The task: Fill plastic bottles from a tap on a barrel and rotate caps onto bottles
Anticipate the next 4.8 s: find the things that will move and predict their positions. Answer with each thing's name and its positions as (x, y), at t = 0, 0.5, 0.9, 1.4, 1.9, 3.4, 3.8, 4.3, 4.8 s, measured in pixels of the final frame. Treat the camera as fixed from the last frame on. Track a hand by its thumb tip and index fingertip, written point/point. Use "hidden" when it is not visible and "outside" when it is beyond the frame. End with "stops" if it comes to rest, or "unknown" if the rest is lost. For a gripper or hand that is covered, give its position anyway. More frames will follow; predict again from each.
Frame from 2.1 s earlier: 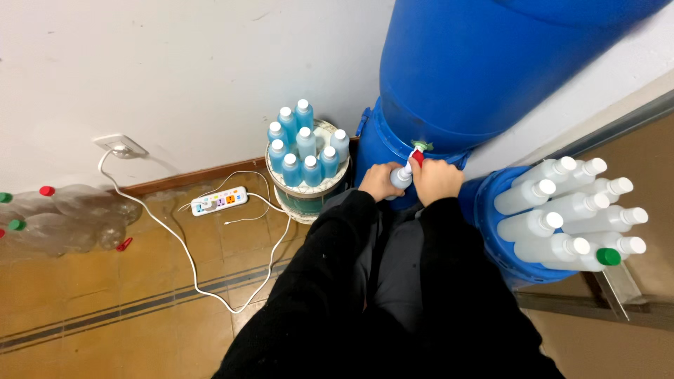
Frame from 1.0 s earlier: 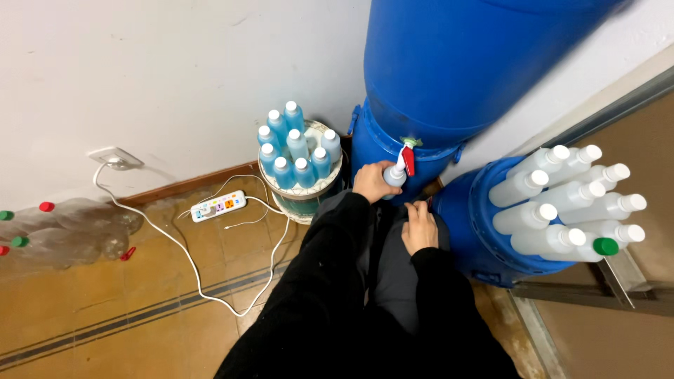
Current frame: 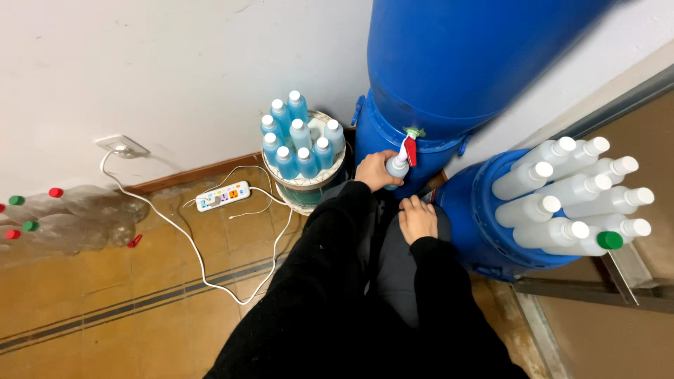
right hand: (401, 211)/(402, 209) (405, 211)/(403, 208) (403, 212)/(402, 213) (402, 213)/(403, 215) (402, 213)/(403, 215) (406, 212)/(404, 206) (405, 212)/(405, 207) (406, 210)/(407, 207) (406, 169)/(418, 152)

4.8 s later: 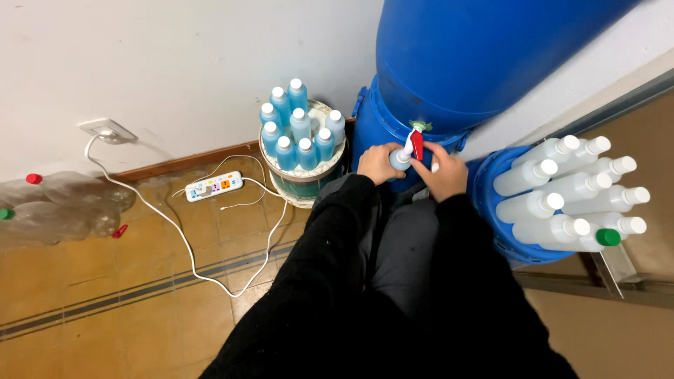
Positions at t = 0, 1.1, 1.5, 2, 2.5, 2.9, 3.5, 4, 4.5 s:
small translucent plastic bottle: (398, 161) (402, 164) (400, 164) (386, 156) (357, 167) (336, 202) (324, 219) (321, 228) (300, 157)
white bottle cap: (435, 166) hidden hidden (423, 156) (362, 163) (337, 192) (318, 211) (318, 220) (303, 140)
left hand: (406, 176)/(404, 151) (408, 179)/(407, 152) (405, 178)/(405, 152) (394, 170)/(387, 144) (363, 185)/(361, 154) (338, 215)/(331, 191) (315, 230)/(312, 204) (307, 232)/(321, 217) (310, 163)/(324, 134)
right hand: (409, 161)/(421, 145) (434, 153)/(426, 134) (437, 155)/(426, 126) (425, 165)/(419, 150) (365, 167)/(354, 150) (345, 193)/(328, 189) (331, 214)/(311, 217) (309, 233)/(332, 203) (315, 146)/(304, 123)

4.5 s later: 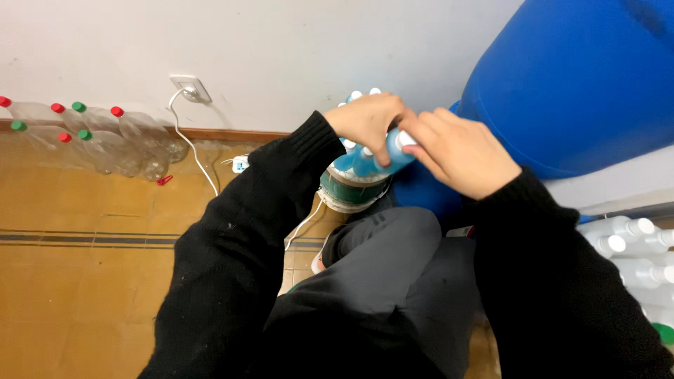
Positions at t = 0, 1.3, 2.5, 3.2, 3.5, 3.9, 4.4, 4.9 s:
small translucent plastic bottle: (383, 155) (382, 123) (386, 118) stops
small translucent plastic bottle: (397, 143) (397, 143) (437, 222) (444, 262) (437, 234) (427, 206) (440, 198) (441, 198)
white bottle cap: (406, 139) (388, 109) (391, 104) stops
left hand: (385, 164)/(405, 142) (391, 246)/(399, 231) (447, 240)/(457, 208) (456, 289)/(480, 269) (451, 259)/(467, 231) (430, 222)/(440, 197) (454, 214)/(454, 187) (455, 215)/(454, 188)
right hand: (407, 148)/(402, 126) (379, 109)/(393, 104) (455, 213)/(452, 204) (483, 268)/(470, 260) (526, 224)/(517, 230) (484, 189)/(504, 189) (478, 184)/(499, 189) (471, 182)/(486, 199)

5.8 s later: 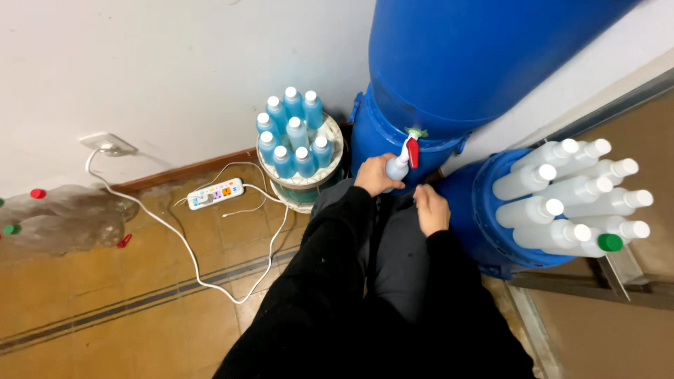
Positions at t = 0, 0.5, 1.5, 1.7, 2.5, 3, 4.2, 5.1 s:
right hand: (421, 185)/(417, 201) (404, 207)/(409, 212) (402, 210)/(408, 214) (402, 210)/(409, 215) (402, 210)/(408, 215) (401, 207)/(408, 215) (412, 208)/(413, 206) (410, 210)/(411, 211)

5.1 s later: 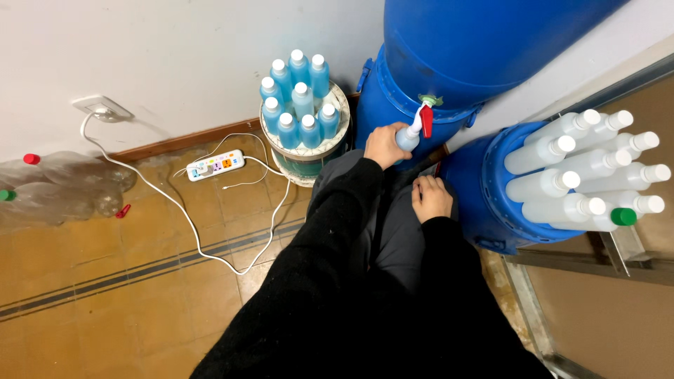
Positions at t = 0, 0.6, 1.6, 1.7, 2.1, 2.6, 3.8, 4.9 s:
small translucent plastic bottle: (405, 140) (407, 141) (409, 141) (408, 141) (408, 142) (394, 138) (352, 170) (333, 162)
white bottle cap: hidden hidden hidden hidden hidden hidden (358, 158) (340, 154)
left hand: (411, 157)/(408, 129) (411, 158)/(410, 129) (412, 159)/(412, 129) (412, 159)/(411, 129) (411, 159)/(410, 130) (397, 156)/(393, 126) (359, 187)/(365, 150) (352, 173)/(343, 144)
right hand: (415, 186)/(415, 187) (419, 140)/(433, 120) (431, 139)/(434, 122) (430, 139)/(434, 119) (449, 129)/(439, 111) (442, 148)/(435, 136) (351, 168)/(373, 154) (344, 163)/(336, 146)

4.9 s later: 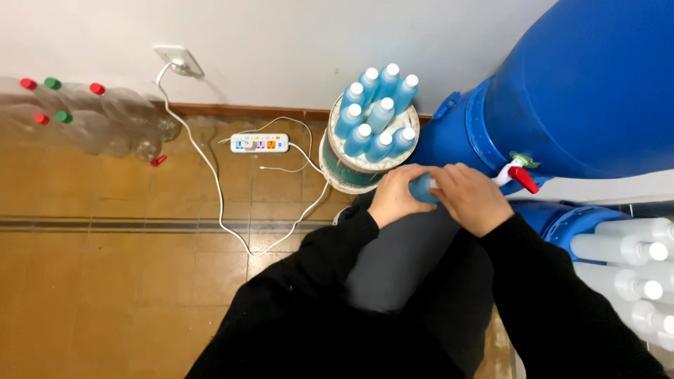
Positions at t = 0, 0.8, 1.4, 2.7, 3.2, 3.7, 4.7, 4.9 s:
small translucent plastic bottle: (421, 188) (408, 109) hidden (419, 120) stops
small translucent plastic bottle: (380, 116) (380, 116) (377, 112) (504, 278) (479, 282) (457, 196) (468, 187) (468, 186)
white bottle cap: (435, 184) (415, 103) hidden (430, 108) stops
white bottle cap: (386, 103) (386, 103) hidden (533, 281) (528, 294) hidden hidden hidden
red tap handle: (523, 178) (523, 178) (523, 178) (523, 178) (523, 178) (518, 176) (501, 170) (497, 169)
left hand: (438, 205)/(435, 173) (405, 255)/(401, 214) (405, 252)/(397, 207) (517, 312)/(544, 279) (483, 312)/(512, 298) (460, 216)/(463, 191) (485, 208)/(476, 181) (485, 208)/(477, 181)
right hand: (431, 192)/(429, 174) (412, 103)/(418, 101) (380, 102)/(389, 95) (511, 271)/(552, 288) (543, 312)/(528, 302) (526, 195)/(546, 201) (502, 178)/(517, 196) (499, 174)/(503, 195)

